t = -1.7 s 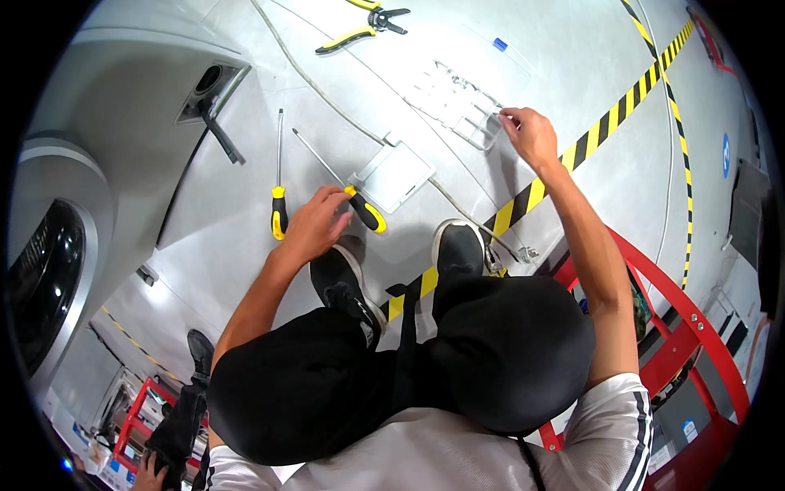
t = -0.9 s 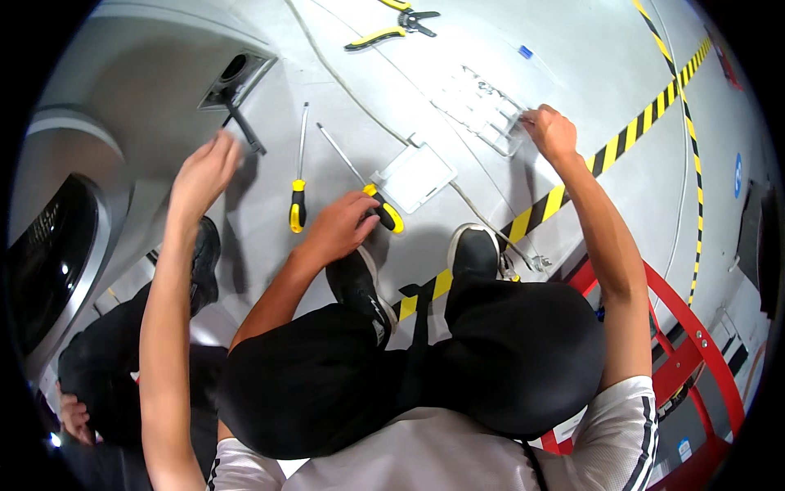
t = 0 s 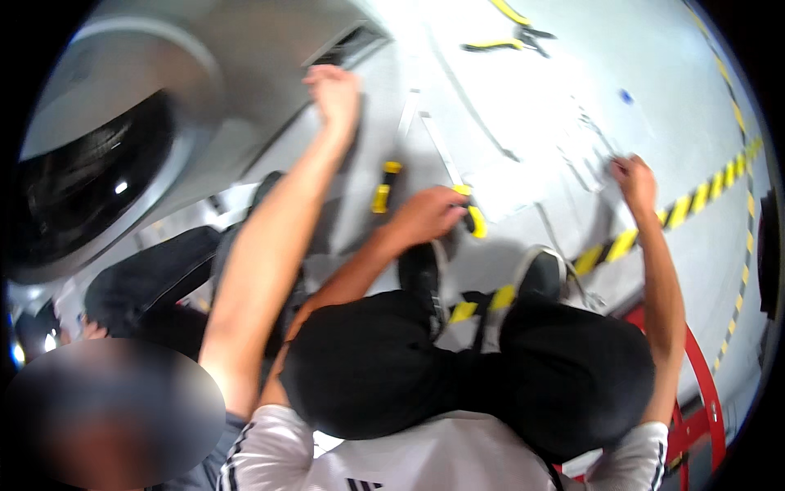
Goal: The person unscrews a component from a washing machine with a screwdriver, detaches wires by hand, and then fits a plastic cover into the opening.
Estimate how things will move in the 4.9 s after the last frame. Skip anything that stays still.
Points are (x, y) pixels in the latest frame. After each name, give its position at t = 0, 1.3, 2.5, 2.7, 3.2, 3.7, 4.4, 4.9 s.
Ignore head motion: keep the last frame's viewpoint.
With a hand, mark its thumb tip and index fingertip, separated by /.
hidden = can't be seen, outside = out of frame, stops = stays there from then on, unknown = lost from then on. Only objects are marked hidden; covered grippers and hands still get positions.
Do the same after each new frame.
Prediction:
left hand: (461, 211)/(462, 200) (459, 206)/(460, 200) (475, 194)/(477, 186) (469, 192)/(474, 187) (480, 191)/(483, 185) (480, 199)/(483, 196) (455, 178)/(463, 170) (458, 172)/(463, 189)
right hand: (616, 165)/(616, 163) (619, 160)/(622, 155) (483, 195)/(481, 194) (509, 180)/(506, 178) (497, 196)/(498, 197) (484, 201)/(483, 202) (489, 189)/(481, 185) (486, 190)/(484, 185)

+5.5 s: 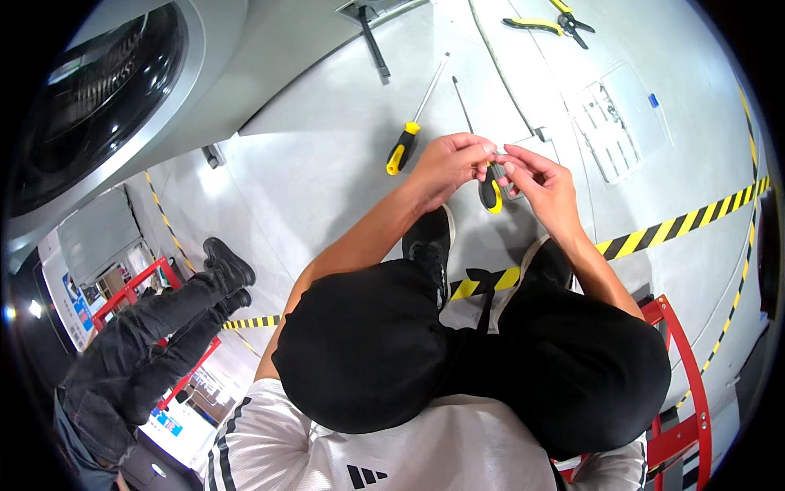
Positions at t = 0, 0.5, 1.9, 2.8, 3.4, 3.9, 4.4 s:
large yellow and black Phillips screwdriver: (487, 178) (478, 166) (466, 142) (436, 134) (429, 134) (441, 125) (434, 115)
small metal screw: (495, 156) (400, 116) hidden hidden (380, 69) (388, 51) (395, 36)
left hand: (488, 149)/(494, 150) (392, 98)/(400, 97) (372, 81)/(381, 76) (374, 72)/(388, 68) (370, 63)/(381, 59) (382, 56)/(395, 53) (394, 35)/(401, 33)
right hand: (508, 165)/(502, 152) (498, 182)/(493, 169) (448, 132)/(444, 120) (431, 137)/(425, 124) (425, 129)/(424, 131) (427, 123)/(428, 126) (422, 97)/(424, 93)

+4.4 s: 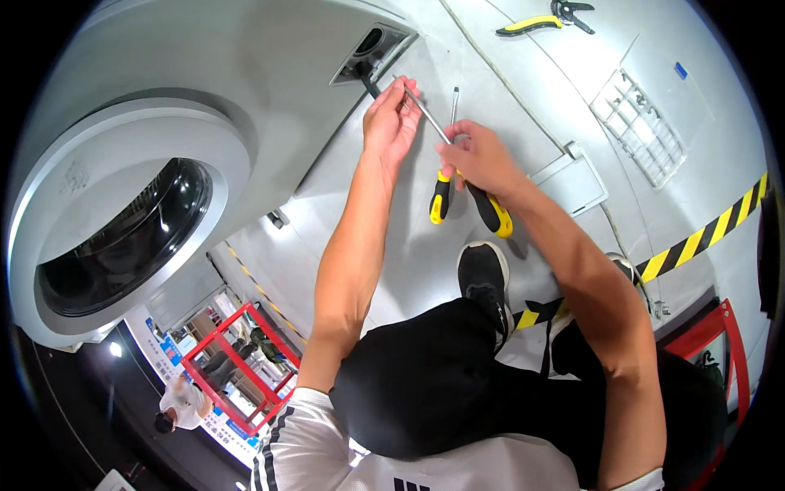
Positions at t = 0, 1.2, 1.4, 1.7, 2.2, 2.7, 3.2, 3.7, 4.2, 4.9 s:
large yellow and black Phillips screwdriver: (459, 160) (455, 102) (444, 101) (445, 102) (454, 97) (458, 93) (453, 94) (454, 90) (451, 90) (456, 85)
small metal screw: (400, 83) hidden hidden (384, 29) (385, 29) hidden hidden hidden hidden hidden
left hand: (398, 83)/(405, 78) (385, 24)/(394, 22) (380, 27)/(387, 25) (379, 29)/(384, 25) (380, 28)/(385, 24) (422, 55)/(439, 56) (419, 53)/(430, 57) (419, 51)/(427, 58) (419, 48)/(427, 54) (424, 47)/(435, 55)
right hand: (438, 150)/(444, 139) (448, 132)/(469, 110) (441, 134)/(460, 110) (442, 138)/(463, 116) (459, 133)/(480, 103) (479, 109)/(467, 116) (472, 116)/(472, 123) (477, 120)/(473, 128) (474, 121)/(476, 119) (490, 107)/(481, 122)

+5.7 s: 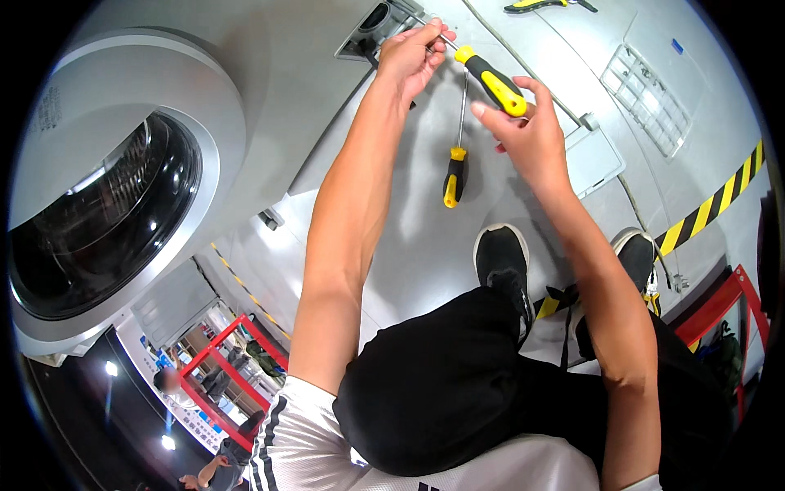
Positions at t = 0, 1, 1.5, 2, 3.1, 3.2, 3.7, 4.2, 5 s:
right hand: (486, 93)/(506, 93) (500, 70)/(475, 103) (500, 77)/(470, 98) (488, 85)/(487, 92) (486, 68)/(478, 74) (495, 64)/(477, 82) (481, 69)/(476, 71) (475, 71)/(466, 80) (469, 74)/(465, 83)

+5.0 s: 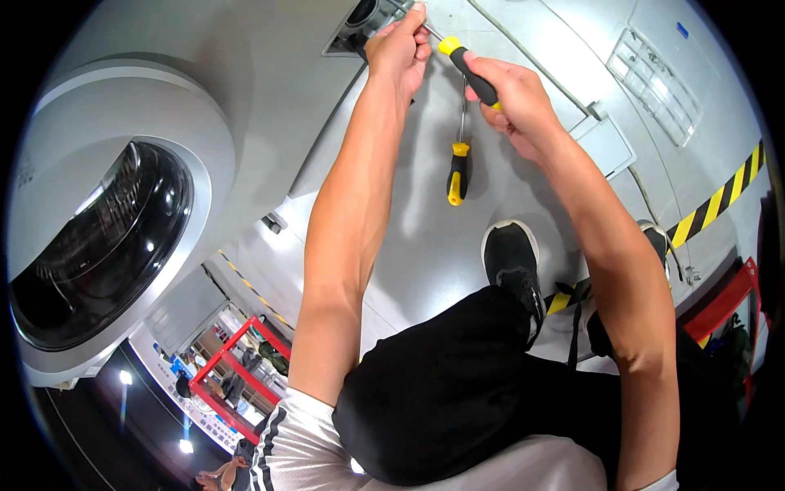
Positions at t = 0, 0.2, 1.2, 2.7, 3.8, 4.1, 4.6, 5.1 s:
large yellow and black Phillips screwdriver: (453, 48) (451, 49) (474, 132) (452, 152) (452, 149) (452, 147) (439, 108) (419, 102)
small metal screw: hidden hidden hidden (341, 116) (341, 110) (343, 99) (343, 48) (330, 44)
left hand: (424, 10)/(422, 22) (410, 20)/(417, 23) (354, 86)/(362, 80) (329, 118)/(337, 108) (327, 103)/(338, 105) (328, 94)/(338, 95) (330, 47)/(344, 44) (321, 50)/(335, 39)
right hand: (468, 68)/(465, 77) (452, 74)/(467, 61) (491, 142)/(486, 154) (469, 175)/(468, 151) (471, 180)/(467, 145) (474, 178)/(467, 142) (465, 159)/(454, 113) (456, 150)/(430, 111)

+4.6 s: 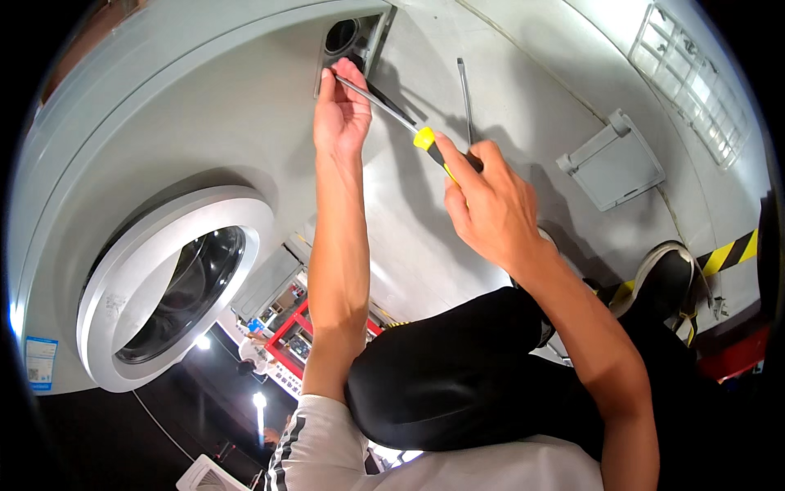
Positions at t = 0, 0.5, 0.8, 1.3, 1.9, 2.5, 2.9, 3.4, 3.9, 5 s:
large yellow and black Phillips screwdriver: (427, 140) (409, 132) (406, 134) (403, 139) (399, 139) (404, 128) (404, 125) (403, 120) (400, 118) (407, 115)
left hand: (324, 75)/(336, 69) (319, 75)/(328, 63) (317, 74)/(326, 63) (340, 88)/(360, 72) (357, 91)/(369, 90) (368, 87)/(381, 87) (365, 90)/(384, 89) (372, 87)/(391, 87) (367, 82)/(384, 85) (369, 81)/(382, 80)
right hand: (459, 188)/(441, 144) (452, 176)/(421, 141) (449, 175)/(418, 140) (425, 178)/(413, 139) (410, 200)/(438, 155) (427, 170)/(444, 166) (430, 162)/(442, 165) (423, 169)/(440, 158) (412, 155)/(429, 137) (424, 152)/(442, 141)

